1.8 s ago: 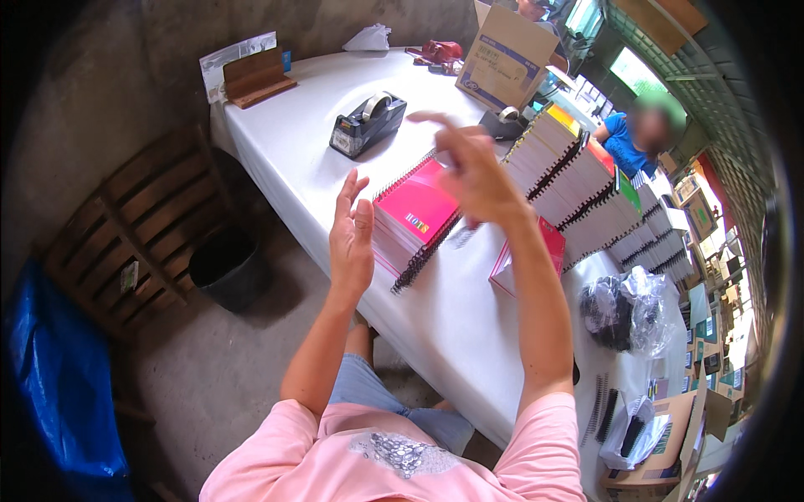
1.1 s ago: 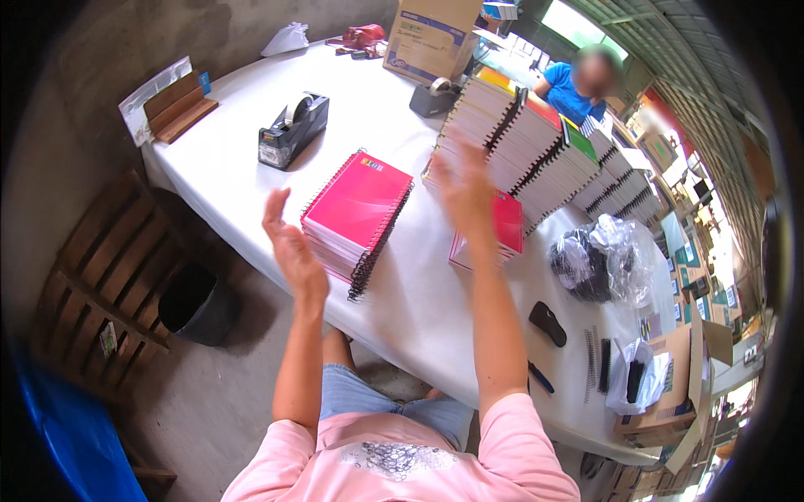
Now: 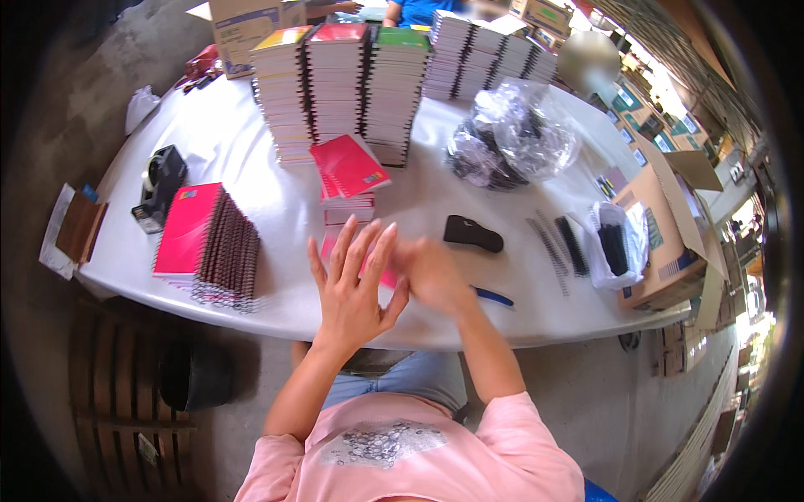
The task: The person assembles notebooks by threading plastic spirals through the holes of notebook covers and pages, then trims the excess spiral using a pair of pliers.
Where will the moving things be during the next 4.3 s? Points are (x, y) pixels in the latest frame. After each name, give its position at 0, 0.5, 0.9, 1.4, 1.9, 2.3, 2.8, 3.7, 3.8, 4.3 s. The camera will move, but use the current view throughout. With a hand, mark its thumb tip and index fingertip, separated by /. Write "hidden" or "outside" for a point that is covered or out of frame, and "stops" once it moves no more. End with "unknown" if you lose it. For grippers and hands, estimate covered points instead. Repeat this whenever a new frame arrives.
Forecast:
pink notebook: (364, 262) (374, 279) (371, 280) (368, 285) (366, 286) (367, 285) (364, 291) (375, 292) stops
black spiral coil: hidden (547, 233) (560, 214) (436, 279) (436, 291) (441, 298) (428, 307) (412, 302) (409, 296) (388, 287)
flat black rubber pad: (474, 233) (474, 233) (474, 233) (474, 233) (474, 233) (474, 233) (420, 286) (401, 287) (395, 260) (385, 262)
left hand: (401, 277)/(383, 228) (410, 290)/(388, 274) (408, 292)/(385, 275) (406, 294)/(385, 285) (408, 294)/(380, 278) (405, 298)/(375, 279) (405, 303)/(374, 286) (397, 300)/(353, 268) (396, 299)/(345, 261) (395, 301)/(338, 254)
right hand: (397, 260)/(391, 237) (547, 247)/(556, 238) (554, 233)/(554, 202) (427, 280)/(421, 270) (419, 293)/(417, 281) (452, 259)/(447, 244) (434, 281)/(418, 268) (412, 281)/(390, 271) (413, 276)/(391, 258) (382, 277)/(362, 260)

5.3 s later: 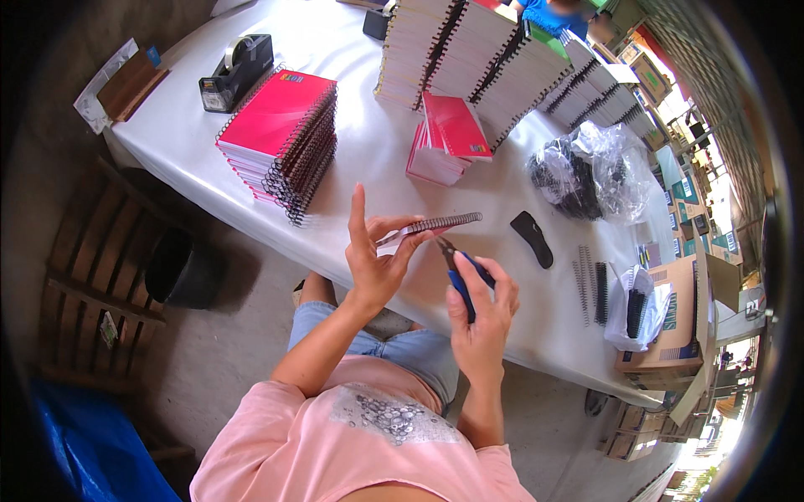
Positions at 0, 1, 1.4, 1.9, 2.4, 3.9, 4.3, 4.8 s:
pink notebook: (417, 231) (439, 225) (379, 167) (276, 112) stops
pink notebook: (456, 127) (456, 127) (456, 127) (456, 127) (484, 124) (410, 238) stops
black spiral coil: (435, 223) (452, 202) (364, 122) (255, 90) (255, 90) hidden hidden hidden
blue-handled pliers: (462, 271) (514, 292) (526, 309) stops
left hand: (421, 235)/(355, 185) (388, 212)/(327, 173) (293, 187)/(241, 159) (231, 134)/(224, 119) (348, 198)/(303, 145) (441, 260)/(428, 236) (449, 264)/(430, 239) (446, 263)/(429, 235)
right hand: (452, 290)/(462, 260) (494, 287)/(513, 267) (438, 145)/(452, 112) (348, 74)/(356, 65) (485, 138)/(508, 129) (482, 264)/(477, 236) (463, 268)/(461, 251) (471, 259)/(466, 237)

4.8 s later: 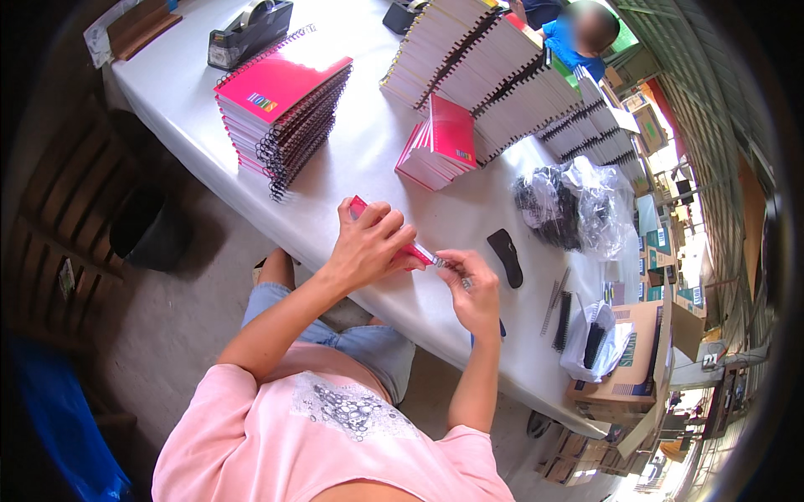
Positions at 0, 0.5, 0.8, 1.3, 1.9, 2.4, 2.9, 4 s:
pink notebook: (392, 233) (399, 242) (398, 247) (402, 251) (407, 246) (408, 246) (412, 229) (426, 207)
black spiral coil: (459, 275) (443, 298) (442, 296) (434, 280) (421, 252) (418, 242) (423, 222) (435, 186)
flat black rubber pad: (505, 257) (499, 251) (445, 264) (462, 254) (420, 216) (408, 212) (516, 267) (516, 267)
blue-handled pliers: (490, 328) (490, 328) (490, 328) (490, 328) (490, 328) (490, 328) (476, 311) (474, 297)
left hand: (419, 265)/(407, 234) (421, 274)/(402, 234) (421, 278)/(402, 236) (415, 268)/(398, 231) (411, 260)/(383, 191) (408, 244)/(381, 189) (400, 225)/(367, 168) (386, 195)/(348, 153)
right hand: (445, 265)/(444, 242) (507, 268)/(512, 249) (444, 273)/(437, 259) (452, 260)/(438, 235) (437, 240)/(424, 213) (439, 229)/(425, 207) (464, 315)/(481, 300) (463, 300)/(477, 283)

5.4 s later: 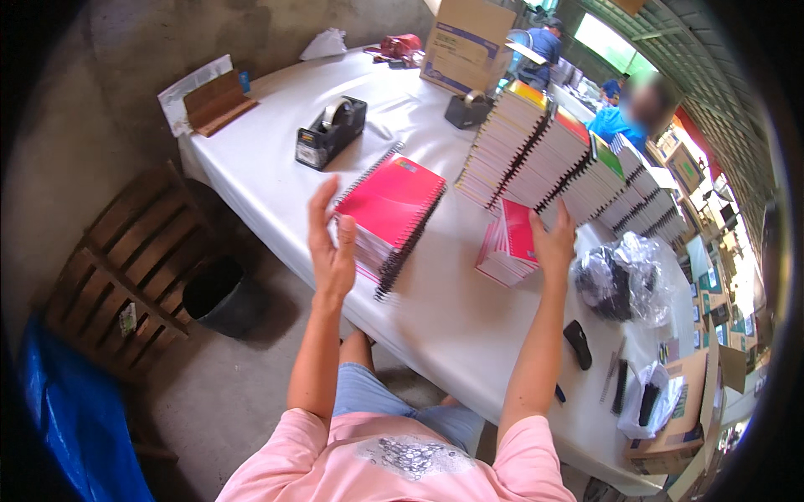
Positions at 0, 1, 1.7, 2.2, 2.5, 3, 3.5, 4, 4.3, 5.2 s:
pink notebook: (521, 231) (467, 327) (470, 328) (471, 328) (472, 327) (474, 336) (478, 340) (477, 335) (484, 336) (485, 334)
black spiral coil: hidden (614, 362) (535, 358) (523, 365) (528, 363) (520, 386) (524, 373) (531, 378) (520, 360) (513, 334)
flat black rubber pad: (577, 344) (577, 344) (577, 344) (577, 344) (577, 344) (566, 331) (528, 346) (503, 352) (500, 326) (563, 333)
left hand: (348, 215)/(330, 182) (476, 345)/(475, 325) (495, 352)/(488, 334) (496, 353)/(490, 330) (498, 353)/(488, 332) (492, 363)/(479, 332) (495, 363)/(480, 331) (490, 351)/(474, 315) (489, 351)/(468, 302) (478, 314)/(466, 295)
right hand: (529, 214)/(554, 198) (605, 368)/(618, 364) (520, 355)/(520, 342) (518, 360)/(509, 350) (521, 357)/(520, 337) (561, 353)/(570, 331) (523, 352)/(513, 334) (517, 351)/(506, 333) (511, 343)/(496, 324) (561, 349)/(569, 328)

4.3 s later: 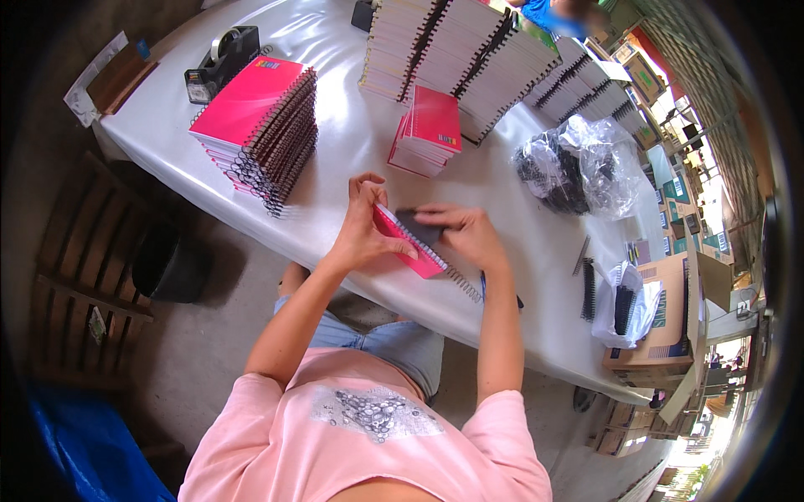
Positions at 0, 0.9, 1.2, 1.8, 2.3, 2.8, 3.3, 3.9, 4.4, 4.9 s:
pink notebook: (410, 242) (408, 239) (405, 221) (408, 204) (413, 201) (389, 152) (258, 108) (255, 100) stops
pink notebook: (436, 118) (436, 118) (436, 118) (436, 118) (436, 118) (436, 118) (436, 118) (467, 129) (380, 230) (379, 238)
black spiral coil: (442, 264) (426, 231) (416, 209) (428, 200) (425, 172) (343, 94) (192, 75) (224, 68) hidden hidden
flat black rubber pad: (423, 227) (510, 232) (517, 236) stops
blue-handled pliers: (495, 292) (495, 292) (486, 287) (422, 265) (484, 280) (506, 304) stops
left hand: (416, 258)/(383, 205) (394, 217)/(377, 197) (389, 216)/(353, 172) (392, 224)/(363, 183) (368, 192)/(313, 155) (240, 190)/(188, 139) (205, 131)/(208, 103) (350, 209)/(297, 157) (381, 229)/(389, 219) (414, 257)/(395, 233)
right hand: (442, 246)/(416, 226) (510, 251)/(516, 227) (477, 298)/(494, 275) (414, 280)/(417, 247) (473, 294)/(486, 272) (445, 128)/(457, 100) (294, 68)/(303, 62) (466, 135)/(481, 136) (578, 250)/(583, 246) (574, 247)/(583, 233)

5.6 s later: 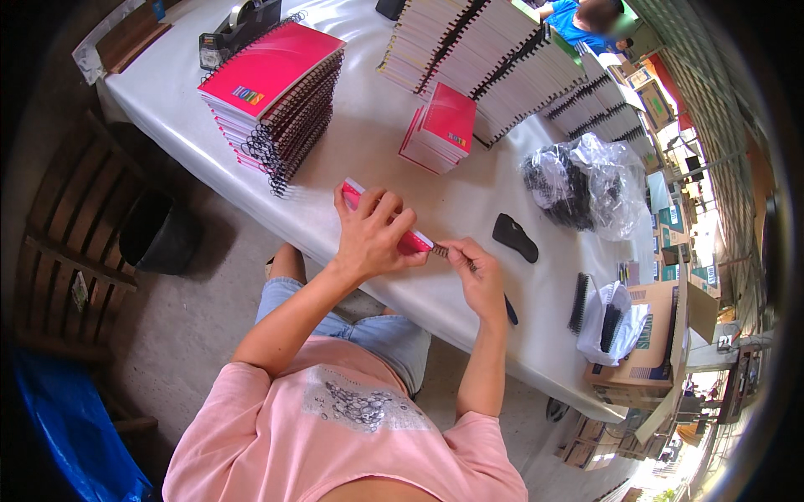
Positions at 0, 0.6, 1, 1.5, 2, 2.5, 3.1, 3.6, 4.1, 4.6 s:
pink notebook: (387, 220) (386, 220) (385, 224) (391, 226) (402, 233) (417, 228) (422, 227) (421, 229) (426, 230) (427, 235)
black spiral coil: (454, 256) (454, 255) (452, 270) (463, 280) (470, 277) (458, 271) (459, 247) (454, 262) (450, 242) (449, 242)
flat black rubber pad: (515, 237) (515, 237) (515, 237) (514, 236) (464, 246) (486, 260) (473, 220) (443, 234) (434, 204) (430, 196)
left hand: (423, 249)/(405, 222) (423, 253)/(407, 224) (426, 252)/(404, 221) (425, 259)/(405, 221) (426, 260)/(394, 222) (435, 252)/(412, 207) (435, 241)/(414, 199) (431, 242)/(413, 191) (431, 242)/(400, 178) (429, 249)/(399, 181)
right hand: (450, 251)/(442, 245) (455, 247)/(442, 240) (445, 251)/(438, 233) (512, 252)/(514, 223) (449, 259)/(445, 239) (472, 252)/(469, 238) (469, 234)/(462, 216) (454, 230)/(444, 210) (450, 214)/(440, 198) (438, 212)/(426, 195)

